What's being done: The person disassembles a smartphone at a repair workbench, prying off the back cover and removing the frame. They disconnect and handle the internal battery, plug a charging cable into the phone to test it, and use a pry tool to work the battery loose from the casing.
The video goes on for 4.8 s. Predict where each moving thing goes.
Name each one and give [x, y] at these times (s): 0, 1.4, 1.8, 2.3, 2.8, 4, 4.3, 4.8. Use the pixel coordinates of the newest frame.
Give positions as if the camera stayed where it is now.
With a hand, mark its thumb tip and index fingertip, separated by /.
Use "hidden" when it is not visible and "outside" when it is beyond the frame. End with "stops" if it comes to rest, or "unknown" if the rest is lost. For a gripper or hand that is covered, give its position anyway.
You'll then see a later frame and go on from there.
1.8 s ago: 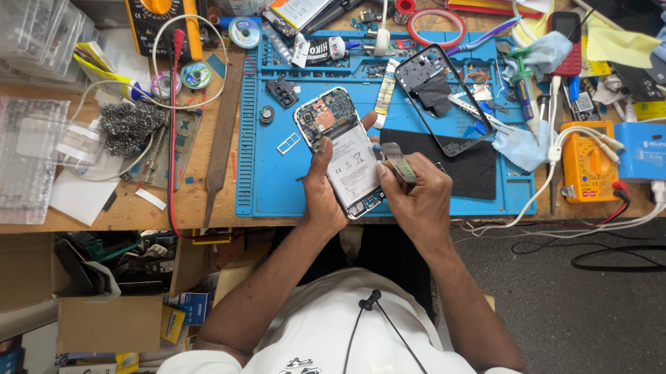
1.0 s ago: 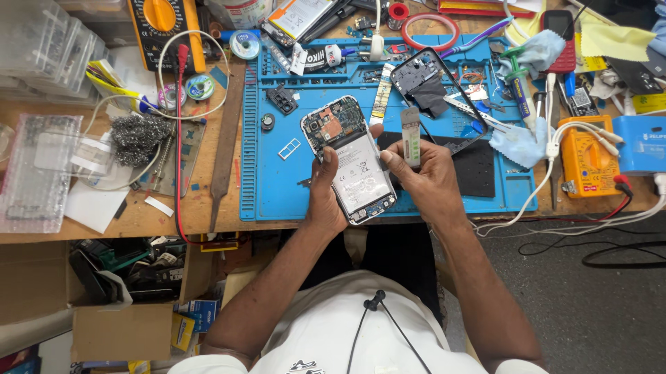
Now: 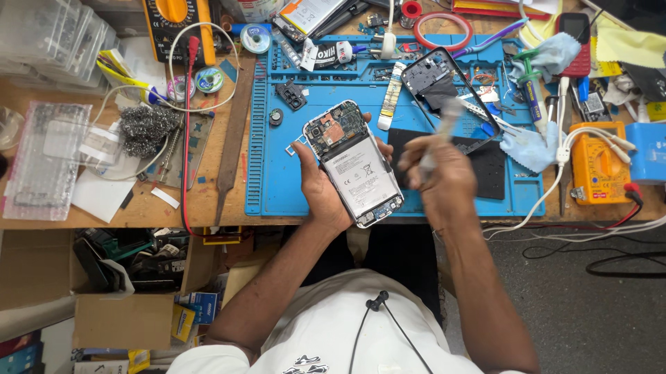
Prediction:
opened smartphone with exposed battery: [353, 163] [356, 162] [356, 162] [357, 162] [355, 163] [366, 166] [363, 163] [354, 159]
flat metal pry tool with green lettering: [439, 140] [458, 150] [448, 155] [426, 149] [406, 164] [444, 138] [448, 146] [442, 192]
left hand: [286, 144]/[365, 119] [306, 134]/[370, 116] [309, 134]/[369, 117] [313, 137]/[363, 120] [315, 140]/[364, 118] [322, 139]/[377, 128] [318, 137]/[375, 123] [303, 137]/[364, 113]
right hand: [435, 140]/[412, 147] [443, 154]/[445, 141] [421, 152]/[432, 148] [401, 146]/[408, 135] [389, 153]/[395, 146] [418, 146]/[420, 137] [416, 147]/[421, 139] [412, 185]/[413, 174]

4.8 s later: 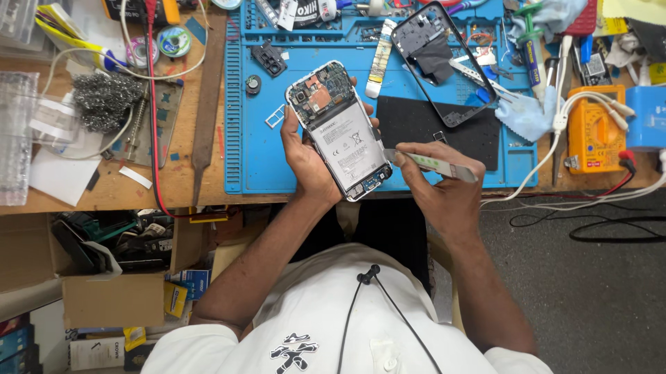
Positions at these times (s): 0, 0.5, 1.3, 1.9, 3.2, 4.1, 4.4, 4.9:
flat metal pry tool with green lettering: [432, 165] [429, 162] [409, 151] [412, 139] [428, 138] [430, 155] [414, 163] [435, 153]
left hand: [284, 108]/[350, 80] [283, 108]/[349, 80] [282, 108]/[350, 81] [274, 114]/[345, 83] [277, 109]/[348, 77] [278, 113]/[343, 73] [281, 117]/[345, 83] [291, 118]/[364, 109]
right hand: [400, 158]/[402, 146] [397, 156]/[399, 146] [388, 154]/[391, 158] [389, 155]/[385, 156] [421, 134]/[406, 141] [392, 152]/[401, 140] [389, 153]/[394, 142] [393, 154]/[398, 145]

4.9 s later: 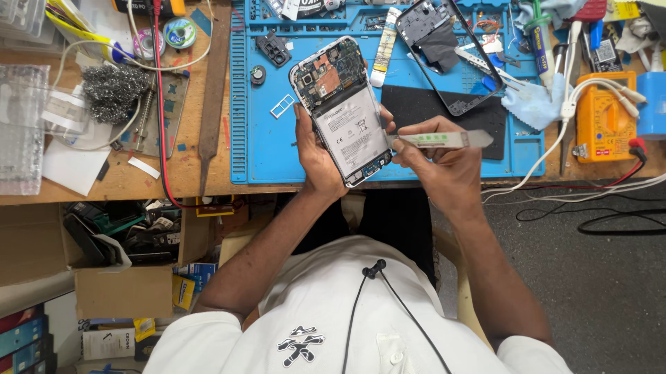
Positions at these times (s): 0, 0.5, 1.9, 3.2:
flat metal pry tool with green lettering: [439, 140] [444, 133] [425, 151] [482, 137]
right hand: [397, 142]/[402, 133] [404, 146]/[409, 134] [395, 142]/[402, 136] [449, 128]/[436, 125]

